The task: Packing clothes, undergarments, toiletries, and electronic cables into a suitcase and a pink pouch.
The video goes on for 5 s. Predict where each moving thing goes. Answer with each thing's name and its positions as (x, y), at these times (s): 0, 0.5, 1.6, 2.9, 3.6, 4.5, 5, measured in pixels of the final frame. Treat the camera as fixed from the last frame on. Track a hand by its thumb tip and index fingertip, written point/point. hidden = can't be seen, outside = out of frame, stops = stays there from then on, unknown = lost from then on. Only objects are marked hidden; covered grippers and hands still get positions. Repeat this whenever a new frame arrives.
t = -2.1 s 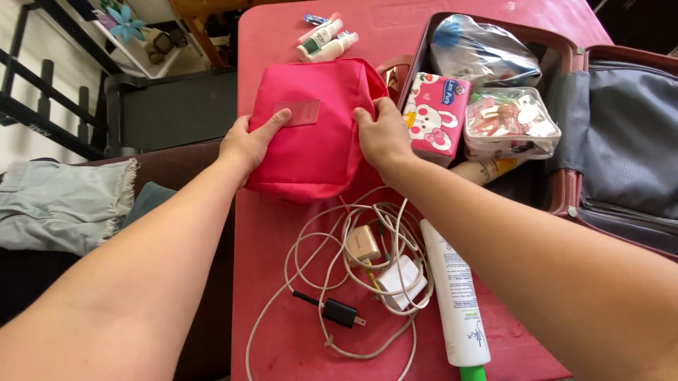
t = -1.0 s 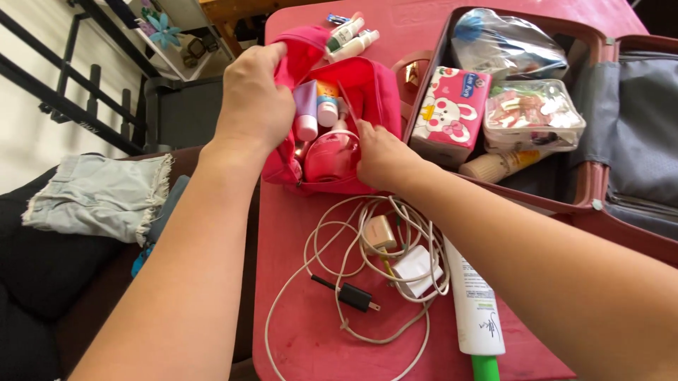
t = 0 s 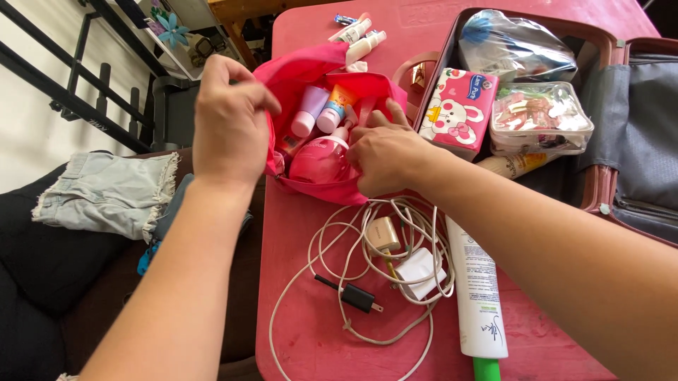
pink toiletry pouch: (323, 125) (322, 134) (339, 137) (339, 137) (350, 133) (335, 136) (350, 126)
white lotion bottle with green cap: (479, 296) (479, 296) (485, 294) (651, 229) (426, 89) (434, 92) outside
clear box of small accessories: (539, 119) (539, 119) (539, 119) (539, 119) (539, 119) (539, 119) (555, 115)
left hand: (254, 103)/(271, 98) (231, 113)/(257, 110) (335, 291)/(305, 254) (550, 219)/(519, 214) (334, 136)/(312, 71) (362, 148)/(354, 97) (548, 150)/(561, 95)
right hand: (371, 185)/(361, 174) (385, 175)/(377, 171) (464, 309)/(512, 260) outside/(639, 174) (426, 50)/(443, 31) (454, 62)/(465, 51) outside

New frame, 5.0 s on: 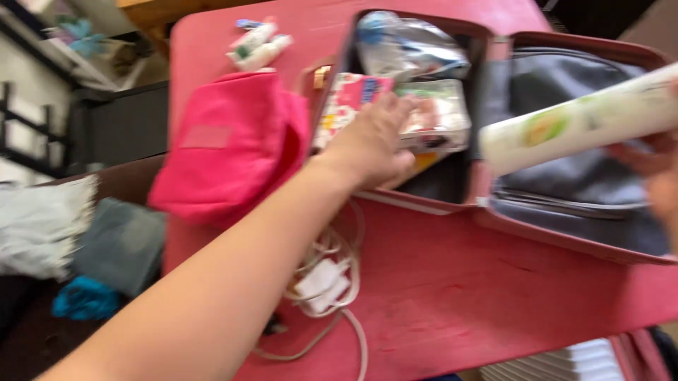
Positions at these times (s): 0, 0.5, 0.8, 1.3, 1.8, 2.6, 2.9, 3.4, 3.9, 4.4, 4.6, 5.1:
white lotion bottle with green cap: (583, 119) (458, 238) (413, 282) (428, 285) stops
clear box of small accessories: (432, 114) (382, 79) (364, 69) (443, 53) (528, 66) (378, 101) (391, 109) stops
pink bunny tissue pack: (347, 106) (347, 106) (347, 106) (347, 106) (366, 113) (307, 53) (318, 68) (336, 74) (367, 85) (425, 158) (431, 237) (433, 246)
gray suitcase divider flap: (577, 143) (577, 143) (577, 143) (577, 143) (577, 143) (577, 143) (473, 51) (550, 117) (554, 123) (561, 134) stops
left hand: (410, 152)/(415, 99) (380, 81)/(367, 65) (335, 71)/(328, 59) (437, 99)/(424, 66) (384, 150)/(330, 85) (330, 73)/(284, 65) (337, 90)/(287, 78) (355, 101)/(301, 79) (381, 114)/(317, 68) (412, 203)/(373, 123) (401, 298)/(385, 201) (371, 260)/(409, 212)
right hand: (628, 94)/(615, 82) (478, 206)/(468, 181) (442, 251)/(446, 253) (444, 82)/(429, 69) (558, 73)/(532, 65) (399, 91)/(389, 90) (404, 84)/(406, 82) (560, 95)/(613, 98) (528, 153)/(558, 123) (488, 143)/(476, 120) (471, 235)/(452, 229) (425, 180)/(398, 169)

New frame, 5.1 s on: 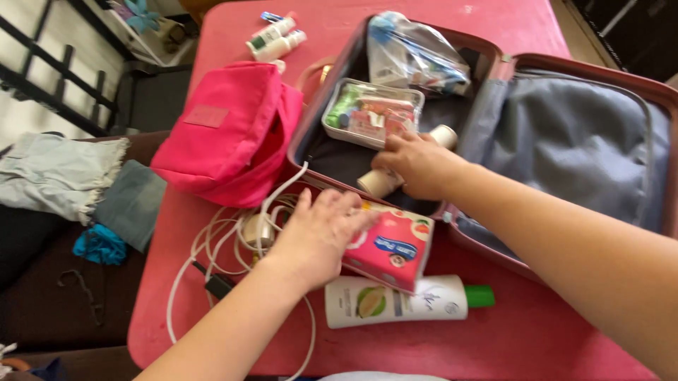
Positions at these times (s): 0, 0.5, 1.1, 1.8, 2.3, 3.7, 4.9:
cream bottle with orange label: (408, 162) (439, 149) (437, 134) (441, 152) stops
clear plastic bag of toothbrushes: (415, 55) (415, 55) (415, 55) (408, 52) (399, 52) (378, 59) (378, 59)
beige charger with long cable: (257, 230) (257, 230) (257, 230) (257, 230) (257, 230) (257, 230) (238, 238)
white charger with cable: (287, 262) (287, 262) (287, 262) (287, 262) (287, 262) (287, 262) (263, 281)
left hand: (332, 251)/(375, 211) (353, 232)/(372, 214) (364, 112)/(330, 93) (365, 123)/(332, 131) (365, 122)/(332, 125) (221, 166)/(225, 170) (233, 259)/(242, 220)
right hand: (405, 184)/(380, 169) (433, 153)/(426, 145) (419, 181)/(421, 144) (432, 53)/(443, 32) (422, 58)/(428, 54) (313, 245)/(307, 224) (251, 265)/(267, 242)

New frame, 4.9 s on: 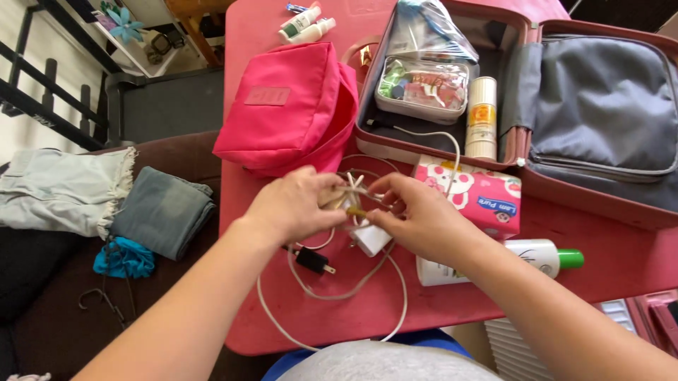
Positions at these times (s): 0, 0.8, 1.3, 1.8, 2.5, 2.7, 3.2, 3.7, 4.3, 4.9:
beige charger with long cable: (337, 201) (320, 155) (294, 185) (273, 209) (276, 226) (276, 212) (286, 202) (290, 200) (311, 207) (299, 209)
white charger with cable: (371, 237) (375, 237) (375, 237) (375, 237) (375, 237) (375, 237) (400, 228) (379, 261) stops
left hand: (343, 217)/(338, 184) (334, 166)/(319, 78) outside (262, 187)/(267, 179) outside outside (387, 11)/outside (426, 10)/(425, 26) (382, 55)/(391, 53) (270, 54)/(276, 61)
right hand: (368, 217)/(372, 199) (372, 179)/(361, 172) (375, 175)/(369, 177) outside/(610, 19) outside outside/(441, 23) outside outside (459, 51)/(452, 68) outside

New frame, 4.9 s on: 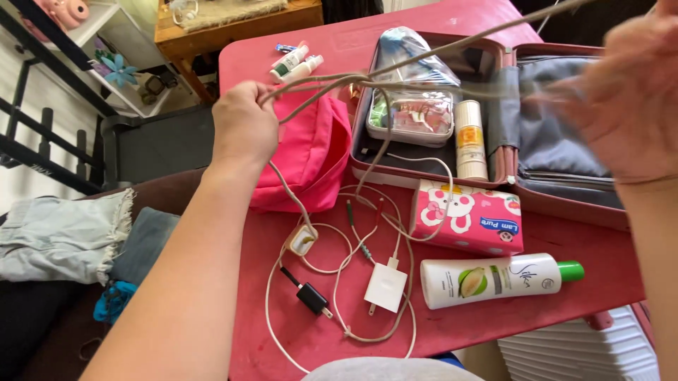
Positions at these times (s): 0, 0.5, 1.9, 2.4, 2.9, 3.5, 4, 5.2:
gray suitcase divider flap: (556, 122) (556, 122) (556, 122) (556, 122) (513, 108) (478, 97) stops
beige charger with long cable: (302, 239) (284, 236) hidden (308, 244) (328, 248) (324, 244) (329, 248) (315, 246)
left hand: (267, 95)/(273, 100) (226, 102)/(241, 105) unknown
right hand: (660, 42)/(650, 31) (530, 128)/(510, 106) (523, 163)/(520, 131) (557, 96)/(567, 119) unknown

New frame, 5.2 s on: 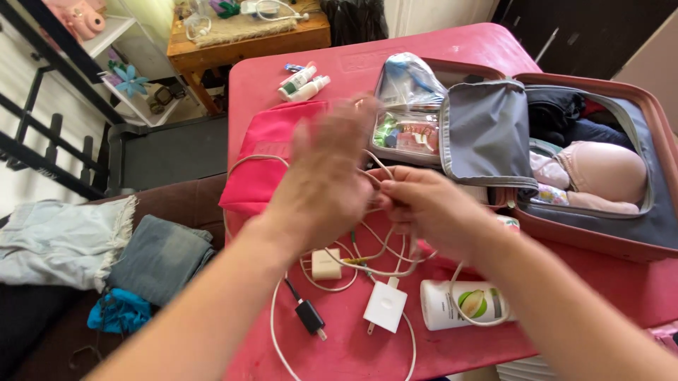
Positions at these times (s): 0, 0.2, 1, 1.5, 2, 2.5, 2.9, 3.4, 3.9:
left hand: (364, 161)/(331, 105) (368, 181)/(382, 148) (351, 153)/(340, 146) (413, 209)/(405, 203) (406, 187)/(390, 171) (378, 171)/(381, 177) (338, 125)/(354, 122) (378, 158)/(373, 149) (397, 197)/(387, 186)
right hand: (385, 180)/(372, 182) (393, 182)/(380, 185) (425, 155)/(414, 159) (461, 159)/(448, 163) (423, 190)/(410, 211) (447, 165)/(434, 179) (387, 178)/(370, 177) (409, 158)/(399, 176) (418, 195)/(419, 221)

